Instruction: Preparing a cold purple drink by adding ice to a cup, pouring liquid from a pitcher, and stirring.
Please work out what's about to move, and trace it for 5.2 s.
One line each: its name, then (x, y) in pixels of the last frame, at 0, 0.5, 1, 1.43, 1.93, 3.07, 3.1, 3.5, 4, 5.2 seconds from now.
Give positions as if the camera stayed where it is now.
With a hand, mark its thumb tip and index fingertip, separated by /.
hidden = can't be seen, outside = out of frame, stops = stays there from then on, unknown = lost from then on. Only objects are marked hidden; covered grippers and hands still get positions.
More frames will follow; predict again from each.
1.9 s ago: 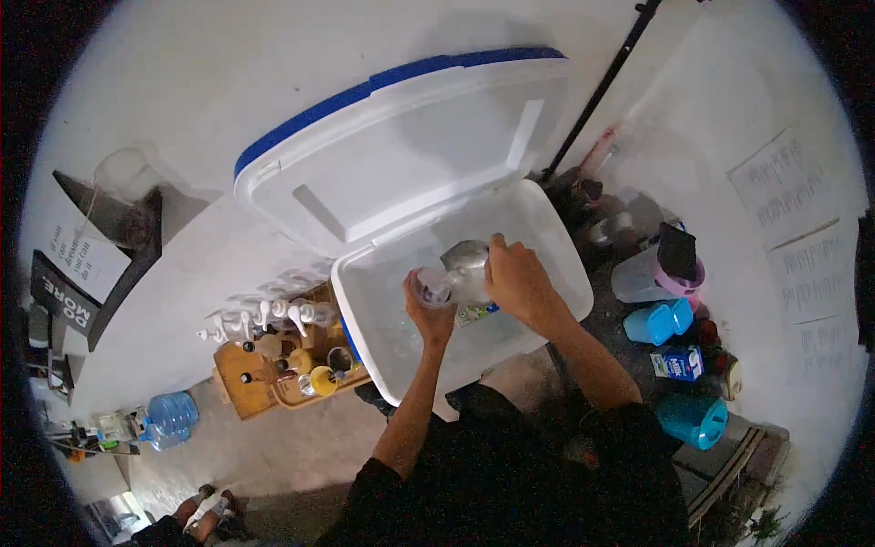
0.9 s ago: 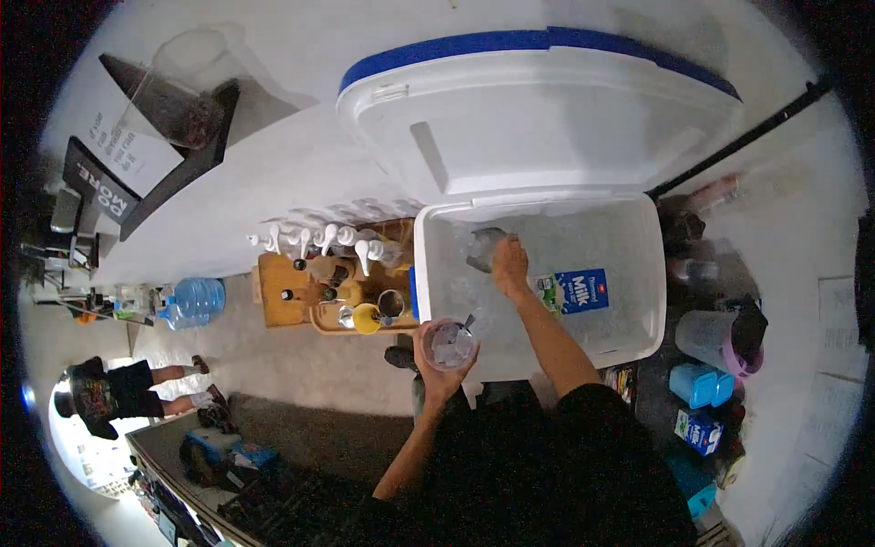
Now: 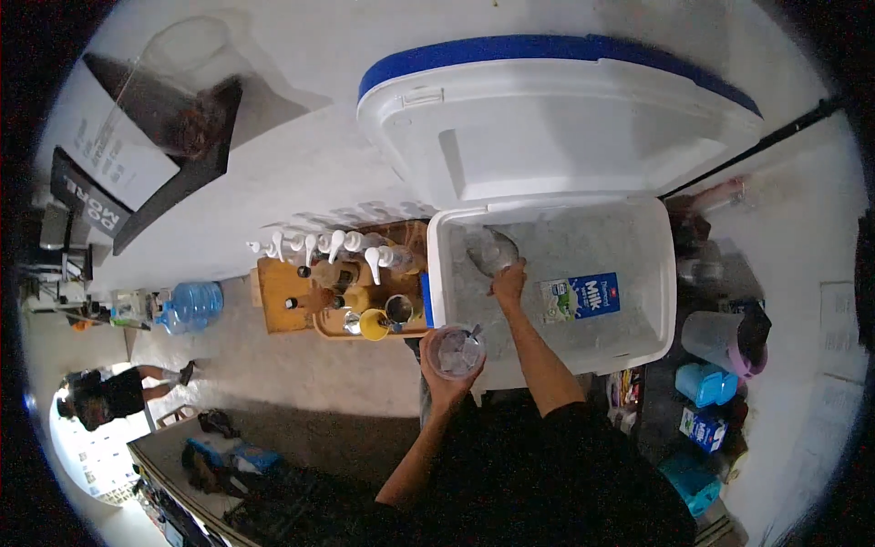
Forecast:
clear plastic drink cup: (455, 353) (458, 348) (490, 301) (536, 283) (507, 289) (532, 305) (531, 309) (527, 356) (491, 465) (294, 536)
metal ice scoop: (491, 250) (488, 244) (587, 272) (583, 282) (596, 290) (542, 252) stops
long metal stirring spoon: (473, 332) (477, 331) (512, 272) (520, 269) (531, 266) (571, 318) (571, 321) (552, 392) (508, 507) outside
left hand: (481, 355)/(447, 332) (483, 353)/(454, 326) (518, 308)/(488, 277) (551, 294)/(533, 260) (530, 296)/(502, 265) (547, 323)/(530, 277) (546, 328)/(530, 280) (531, 385)/(541, 334) (480, 484)/(516, 453) (287, 533)/outside
right hand: (503, 266)/(515, 256) (520, 251)/(523, 239) (628, 276)/(623, 264) (618, 291)/(626, 281) (629, 303)/(629, 297) (580, 319)/(578, 302) (579, 325)/(580, 308) (566, 401)/(571, 392) (506, 514)/(512, 516) outside

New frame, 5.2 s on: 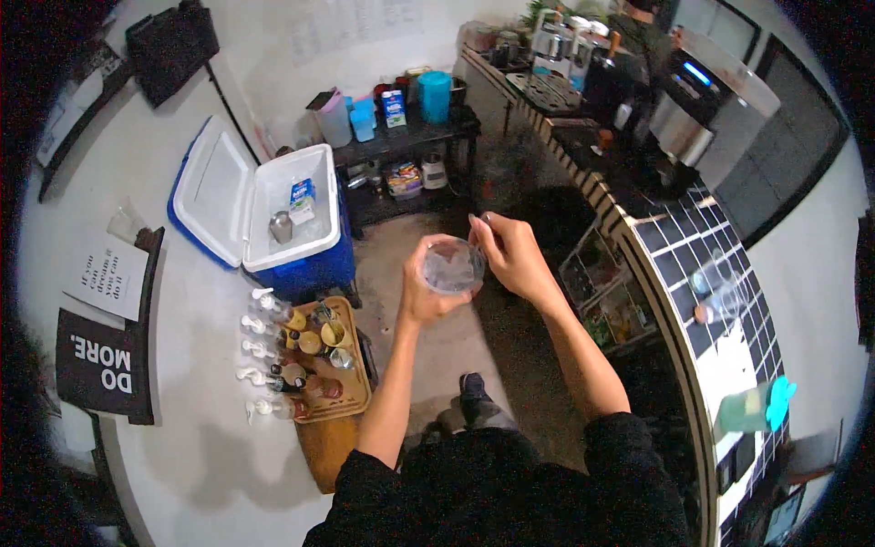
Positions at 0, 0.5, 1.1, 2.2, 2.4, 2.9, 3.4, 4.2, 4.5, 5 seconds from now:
clear plastic drink cup: (453, 268) (565, 341) (648, 368) (608, 358) (601, 360) (602, 363) (611, 358) (613, 348) (617, 347) (634, 352)
long metal stirring spoon: (480, 232) (607, 314) (678, 348) (648, 309) (642, 312) hidden hidden hidden hidden (666, 309)
pitcher with turquoise lid: (755, 408) (755, 408) (749, 401) (693, 350) (694, 349) (710, 353) (717, 343) (727, 340) (726, 341) (709, 358)
left hand: (471, 287)/(452, 242) (586, 364)/(576, 315) (661, 388)/(658, 347) (634, 365)/(607, 334) (631, 369)/(601, 339) (635, 369)/(604, 342) (644, 366)/(608, 335) (646, 358)/(612, 323) (646, 358)/(613, 322) (659, 364)/(635, 331)
right hand: (474, 224)/(485, 234) (742, 400)/(745, 397) (747, 417)/(739, 406) (747, 327)/(746, 307) (733, 329)/(742, 288) (733, 347)/(738, 270) (728, 335)/(741, 260) (737, 340)/(747, 266) (744, 330)/(753, 263) (755, 341)/(753, 330)

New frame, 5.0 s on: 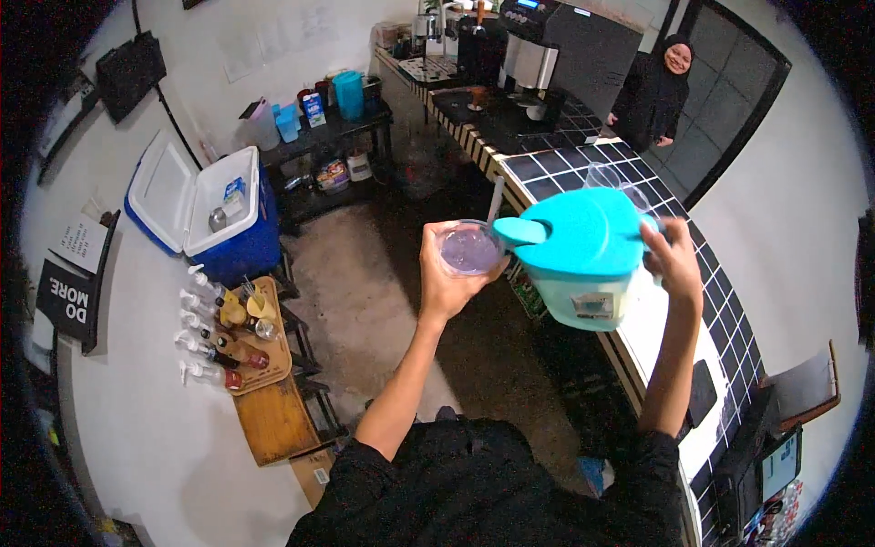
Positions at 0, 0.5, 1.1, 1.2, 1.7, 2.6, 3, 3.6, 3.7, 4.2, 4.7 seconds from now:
clear plastic drink cup: (469, 250) (472, 243) (468, 209) (468, 203) (420, 164) (380, 117) (385, 118) (398, 128) (400, 132) stops
long metal stirring spoon: (495, 201) (500, 196) (498, 164) (499, 159) (433, 128) (403, 85) (412, 92) (428, 102) (429, 100) (413, 109) (417, 118)
pitcher with turquoise lid: (581, 256) (658, 287) (666, 282) stops
left hand: (507, 264)/(465, 228) (507, 260)/(472, 218) (495, 228)/(479, 186) (495, 224)/(481, 181) (440, 181)/(435, 146) (390, 130)/(396, 103) (392, 134)/(403, 104) (399, 148)/(416, 117) (401, 151)/(418, 121) stops
right hand: (641, 228)/(648, 227) (708, 306)/(691, 309) (717, 312)/(720, 320) (690, 280)/(692, 277) (430, 111)/(439, 120) (397, 75)/(402, 95) (407, 80)/(412, 103) (425, 89)/(427, 112) (425, 90)/(427, 111) (412, 97)/(416, 110) (415, 107)/(422, 115)

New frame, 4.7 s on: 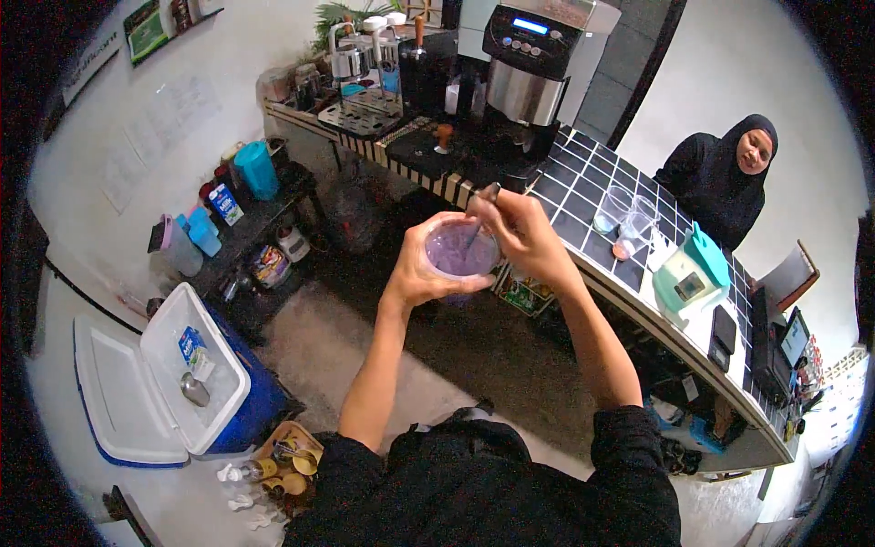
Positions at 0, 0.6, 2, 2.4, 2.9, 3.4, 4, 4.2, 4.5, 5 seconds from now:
clear plastic drink cup: (461, 252) (467, 264) (454, 326) (490, 343) (525, 350) (521, 364) (511, 381) (510, 383) (505, 377) (500, 380)
long metal stirring spoon: (479, 224) (502, 219) (515, 314) (562, 354) (581, 347) (578, 369) (567, 389) (562, 398) (562, 385) (551, 384)
left hand: (487, 283)/(474, 225) (477, 306)/(479, 226) (421, 340)/(446, 317) (454, 357)/(477, 340) (491, 360)/(513, 345) (483, 376)/(508, 359) (472, 395)/(496, 371) (465, 398)/(494, 374) (467, 389)/(491, 370) (458, 394)/(484, 370)
right hand: (474, 211)/(476, 215) (467, 311)/(472, 238) (521, 302)/(504, 301) (568, 341)/(565, 345) (593, 327)/(580, 342) (593, 341)/(578, 356) (578, 364)/(563, 379) (577, 363)/(563, 380) (573, 356)/(559, 373) (558, 354)/(550, 369)

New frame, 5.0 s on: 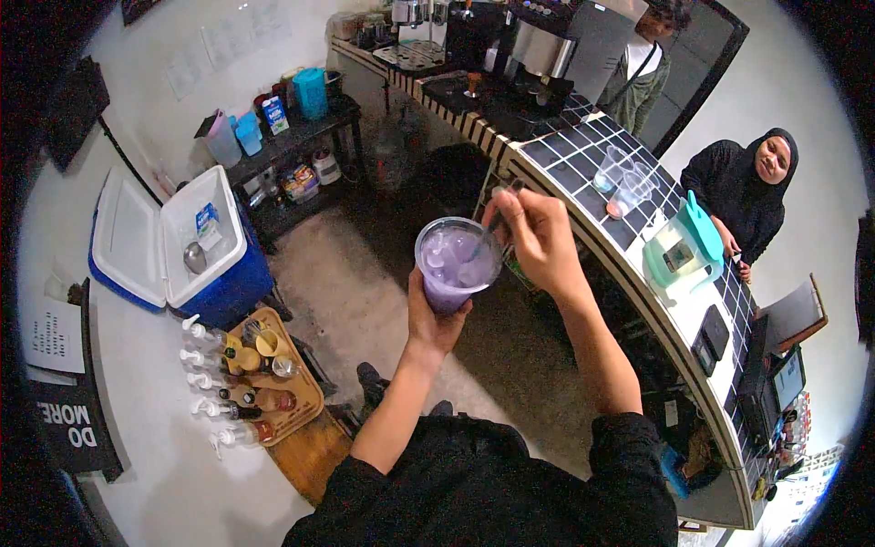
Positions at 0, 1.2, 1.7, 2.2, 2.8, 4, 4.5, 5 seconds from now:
clear plastic drink cup: (457, 261) (451, 258) (453, 259) (450, 259) (413, 245) (354, 202) (376, 225) (391, 248)
long metal stirring spoon: (488, 234) (485, 238) (488, 237) (485, 220) (443, 191) (357, 153) (384, 182) (404, 213)
left hand: (412, 258)/(445, 249) (416, 259)/(441, 251) (416, 261)/(441, 251) (411, 265)/(437, 248) (386, 244)/(412, 240) (321, 210)/(346, 199) (343, 232)/(364, 214) (365, 251)/(385, 231)
right hand: (496, 196)/(492, 223) (492, 205)/(487, 230) (495, 204)/(489, 229) (445, 308)/(457, 204) (426, 284)/(379, 208) (352, 149)/(359, 165) (381, 178)/(388, 192) (403, 201)/(410, 215)

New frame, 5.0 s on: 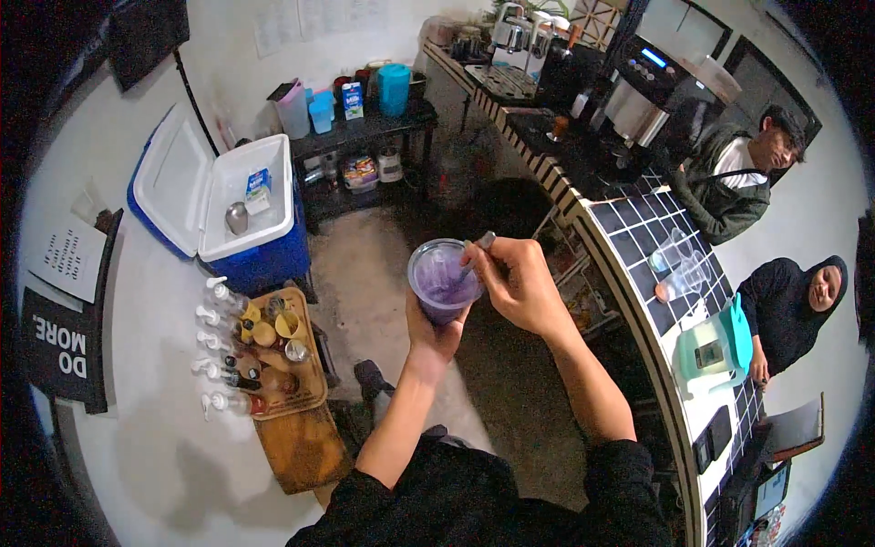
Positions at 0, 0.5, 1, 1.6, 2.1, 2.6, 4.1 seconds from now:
clear plastic drink cup: (444, 279) (447, 275) (444, 275) (455, 279) (455, 259) (441, 192) (356, 179)
long metal stirring spoon: (473, 257) (480, 245) (487, 240) (487, 253) (486, 228) (475, 176) (357, 129)
left hand: (418, 275)/(443, 261) (415, 271)/(440, 259) (416, 269)/(439, 255) (426, 273)/(448, 261) (426, 251)/(447, 240) (412, 201)/(433, 195) (331, 178)/(354, 169)
right hand: (476, 245)/(478, 259) (481, 237)/(482, 251) (482, 230)/(481, 248) (490, 247)/(490, 260) (488, 221)/(488, 234) (414, 203)/(455, 135) (357, 120)/(361, 133)

